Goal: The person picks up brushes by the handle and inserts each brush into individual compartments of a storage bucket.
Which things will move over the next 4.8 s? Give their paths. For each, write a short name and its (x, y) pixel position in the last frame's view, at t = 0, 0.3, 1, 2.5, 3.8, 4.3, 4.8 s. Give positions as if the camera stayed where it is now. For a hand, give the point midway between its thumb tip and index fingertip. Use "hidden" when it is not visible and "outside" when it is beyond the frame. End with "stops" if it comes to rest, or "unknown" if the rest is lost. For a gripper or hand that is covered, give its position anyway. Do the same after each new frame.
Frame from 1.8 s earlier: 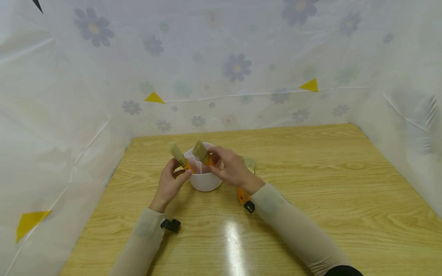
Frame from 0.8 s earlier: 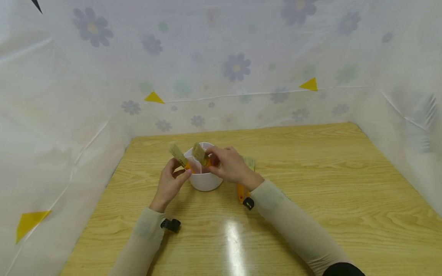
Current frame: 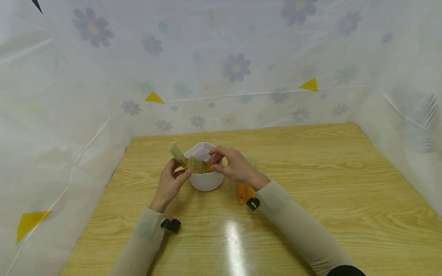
orange-handled paintbrush: (206, 167) (207, 168) (203, 169) (200, 169) (196, 168) stops
orange-handled paintbrush: (186, 165) (186, 165) (184, 159) (186, 154) (189, 152) stops
right hand: (211, 162) (214, 160) (224, 163) (242, 162) (245, 163) (247, 164) (249, 167)

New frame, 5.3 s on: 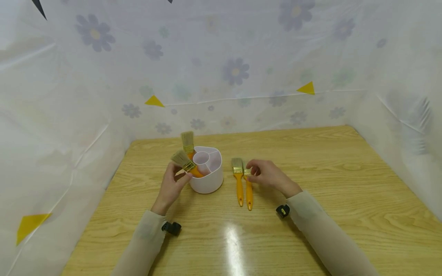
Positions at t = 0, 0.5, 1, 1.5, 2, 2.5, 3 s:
right hand: (248, 174) (247, 183) (248, 189) (251, 184) (250, 182) (255, 181) (252, 177)

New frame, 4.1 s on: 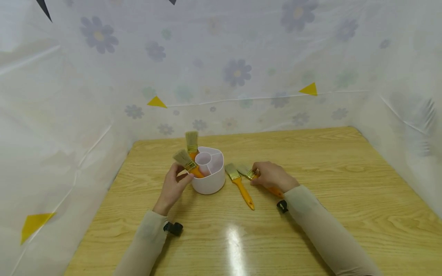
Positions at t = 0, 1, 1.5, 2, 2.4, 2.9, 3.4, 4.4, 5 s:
orange-handled paintbrush: hidden (258, 176) (257, 172) (254, 170) (251, 168) (243, 163) (232, 159) (214, 146) (207, 140)

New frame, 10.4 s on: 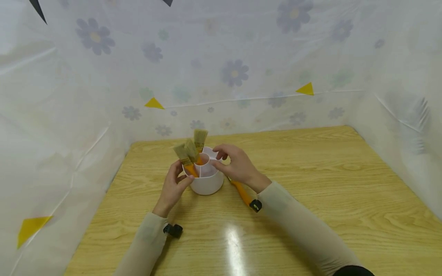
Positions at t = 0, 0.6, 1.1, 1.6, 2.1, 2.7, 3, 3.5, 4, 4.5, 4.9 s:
right hand: (214, 157) (225, 163) (231, 164) (235, 167) (236, 172) (237, 180) (238, 185) (239, 190) (241, 189) (242, 186) (244, 185)

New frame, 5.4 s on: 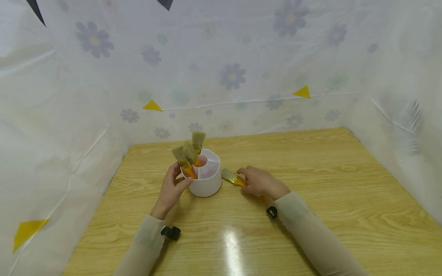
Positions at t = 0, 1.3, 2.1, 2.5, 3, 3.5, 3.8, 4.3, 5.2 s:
orange-handled paintbrush: (240, 182) (242, 182) (243, 182) (243, 180) (245, 182) (245, 181) (245, 177) (245, 172) (244, 168)
right hand: (241, 182) (244, 181) (245, 182) (246, 179) (248, 182) (248, 181) (247, 178) (245, 174) (245, 169)

